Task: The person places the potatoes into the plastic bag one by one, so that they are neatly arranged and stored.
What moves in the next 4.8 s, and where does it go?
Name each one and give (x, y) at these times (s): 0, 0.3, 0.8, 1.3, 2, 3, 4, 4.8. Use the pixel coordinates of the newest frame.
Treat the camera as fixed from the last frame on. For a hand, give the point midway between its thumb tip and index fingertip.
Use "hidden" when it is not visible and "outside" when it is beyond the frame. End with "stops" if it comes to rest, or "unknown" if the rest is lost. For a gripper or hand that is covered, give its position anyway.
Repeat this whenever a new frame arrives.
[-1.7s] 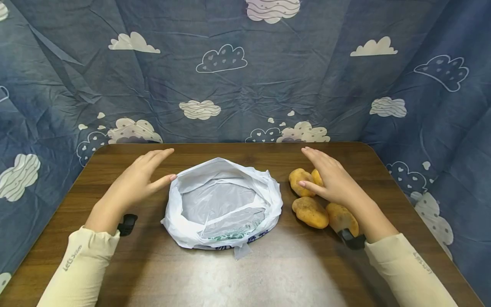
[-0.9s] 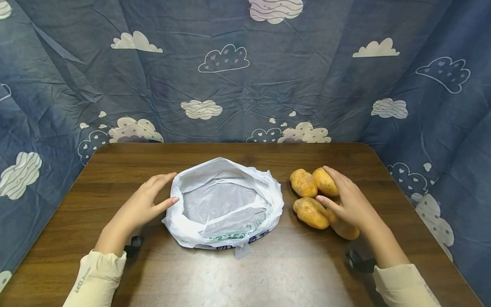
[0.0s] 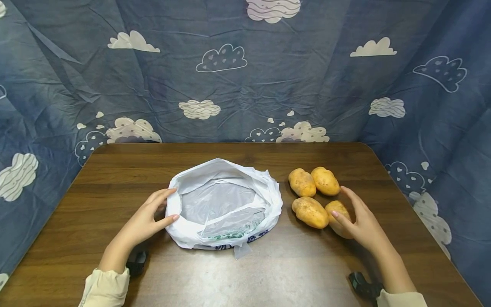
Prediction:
yellow potato: (340, 219) (340, 219) (341, 219) (343, 218) (345, 209) (305, 188) (246, 186) (212, 188)
right hand: (343, 199) (345, 204) (346, 211) (347, 212) (350, 205) (310, 185) (252, 183) (216, 185)

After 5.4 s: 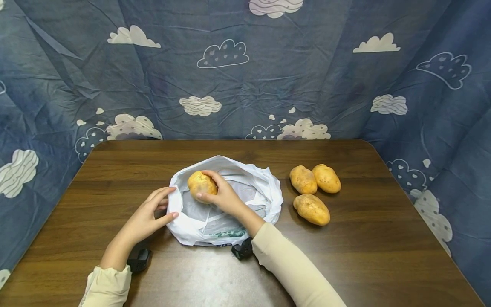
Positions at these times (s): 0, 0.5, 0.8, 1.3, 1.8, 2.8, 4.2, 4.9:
right hand: (208, 183) (206, 184) (206, 185) (210, 181) (221, 176) (263, 183) (316, 195) (322, 204)

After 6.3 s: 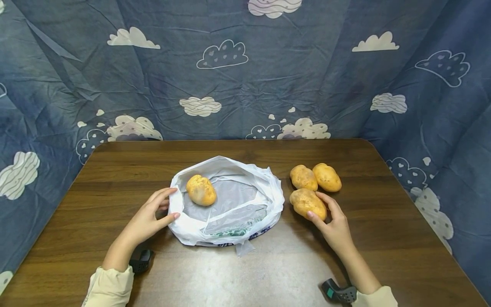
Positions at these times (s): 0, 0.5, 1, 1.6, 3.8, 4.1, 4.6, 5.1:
yellow potato: (308, 205) (299, 200) (283, 196) (258, 190) (226, 183) stops
right hand: (318, 202) (309, 199) (294, 194) (267, 189) (233, 179) (235, 178) (241, 177) (253, 177)

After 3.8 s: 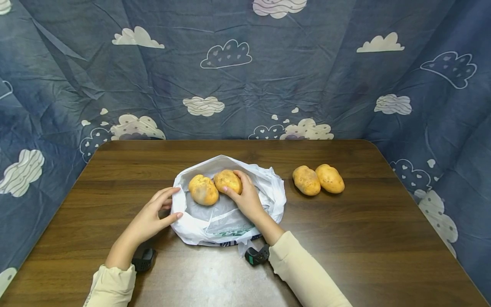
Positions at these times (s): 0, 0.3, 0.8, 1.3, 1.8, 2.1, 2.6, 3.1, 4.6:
right hand: (236, 179) (238, 178) (243, 177) (256, 177) (277, 174) (293, 172) (323, 168) (342, 172) (345, 174)

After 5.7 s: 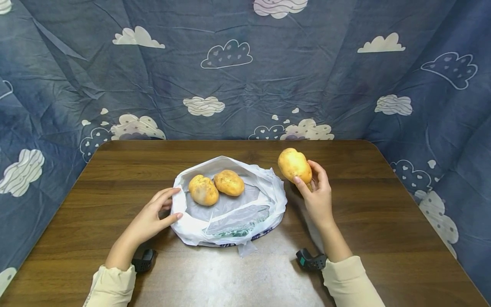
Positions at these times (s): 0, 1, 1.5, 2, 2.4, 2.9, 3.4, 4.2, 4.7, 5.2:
yellow potato: (295, 166) (235, 193) (218, 206) (213, 214) (212, 218) stops
right hand: (307, 170) (248, 194) (230, 205) (224, 212) (223, 214) (227, 208) (245, 190) (296, 169) (315, 170) (317, 175)

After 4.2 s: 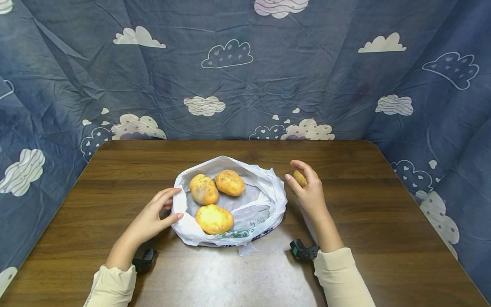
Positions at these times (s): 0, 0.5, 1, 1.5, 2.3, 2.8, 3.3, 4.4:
yellow potato: (302, 179) (302, 179) (307, 181) (308, 181) (298, 175) (273, 180) (254, 195) (248, 208)
right hand: (296, 169) (316, 170) (318, 175) (318, 176) (310, 171) (286, 176) (264, 190) (255, 202)

